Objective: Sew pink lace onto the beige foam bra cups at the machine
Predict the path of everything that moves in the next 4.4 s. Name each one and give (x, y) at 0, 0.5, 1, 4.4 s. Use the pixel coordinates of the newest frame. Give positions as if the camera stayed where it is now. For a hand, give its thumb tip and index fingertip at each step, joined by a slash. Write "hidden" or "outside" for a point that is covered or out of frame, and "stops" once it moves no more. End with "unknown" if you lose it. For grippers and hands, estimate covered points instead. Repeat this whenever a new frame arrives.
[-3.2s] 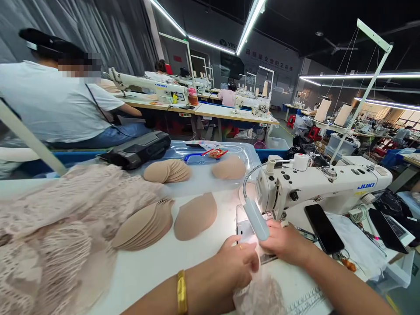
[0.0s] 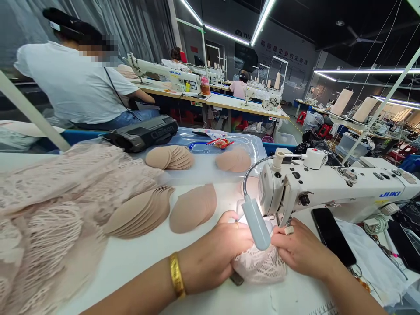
pink lace-covered bra cup: (260, 261) (260, 251) (260, 252) (256, 244)
left hand: (243, 257)/(247, 266) (237, 250)/(245, 257) (233, 251)/(249, 258) (239, 247)/(245, 249)
right hand: (286, 246)/(283, 253) (283, 233)/(272, 234) (285, 233)/(275, 235) (284, 230)/(278, 230)

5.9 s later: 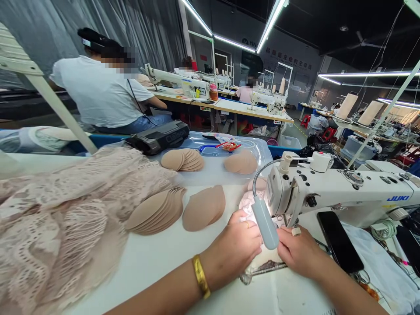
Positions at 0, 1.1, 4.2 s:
pink lace-covered bra cup: (257, 223) hidden outside
right hand: (283, 240)/(278, 249) (281, 236)/(274, 237) (309, 244)/(305, 241)

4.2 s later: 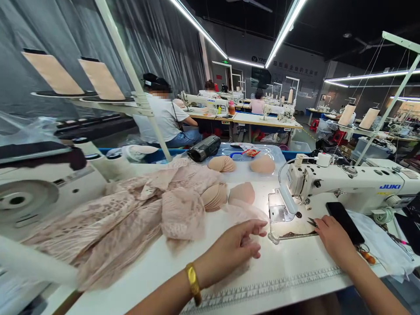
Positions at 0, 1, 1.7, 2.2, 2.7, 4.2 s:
sheer pink lace piece: (244, 217) (244, 217) (259, 255) (262, 257) (266, 260) (257, 218)
beige foam bra cup: hidden hidden hidden (216, 197) (256, 231) (273, 222)
metal scissors: (315, 225) hidden (324, 228) stops
right hand: (317, 223)/(314, 222) (311, 236)/(307, 228) (279, 223)/(278, 233) (281, 219)/(278, 230) (287, 213)/(279, 225) (293, 228)/(286, 230)

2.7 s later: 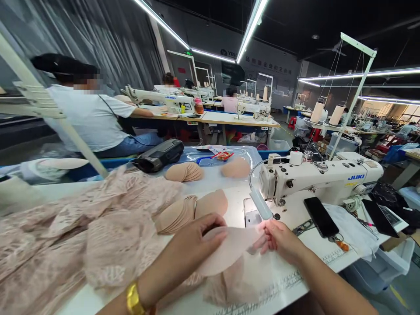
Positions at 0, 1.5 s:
sheer pink lace piece: (240, 280) (230, 231)
beige foam bra cup: (226, 249) (249, 232)
left hand: (226, 233)/(222, 239) (247, 236)/(250, 244)
right hand: (262, 221)/(255, 235) (272, 234)/(265, 238)

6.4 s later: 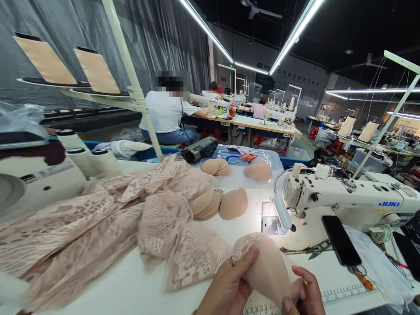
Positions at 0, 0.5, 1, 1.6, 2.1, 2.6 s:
sheer pink lace piece: (253, 249) (254, 245) (284, 289) (270, 272) (271, 268) (272, 264)
beige foam bra cup: (268, 267) (269, 263) (280, 283) (277, 253) (277, 250) (277, 247)

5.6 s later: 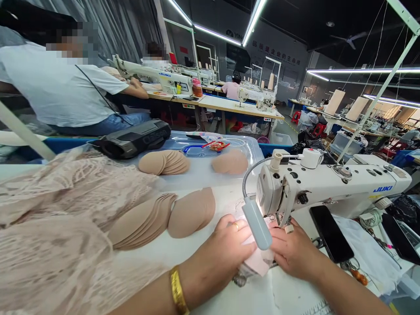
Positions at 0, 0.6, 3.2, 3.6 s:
sheer pink lace piece: (248, 258) (253, 252) (250, 238) (248, 221)
beige foam bra cup: (256, 254) (259, 248) (253, 240) (251, 216)
left hand: (241, 251)/(251, 253) (249, 241)/(255, 251) (251, 239)/(252, 249) (235, 226)/(236, 241)
right hand: (275, 247)/(263, 246) (277, 235)/(264, 228) (275, 245)/(272, 251) (275, 240)/(273, 249)

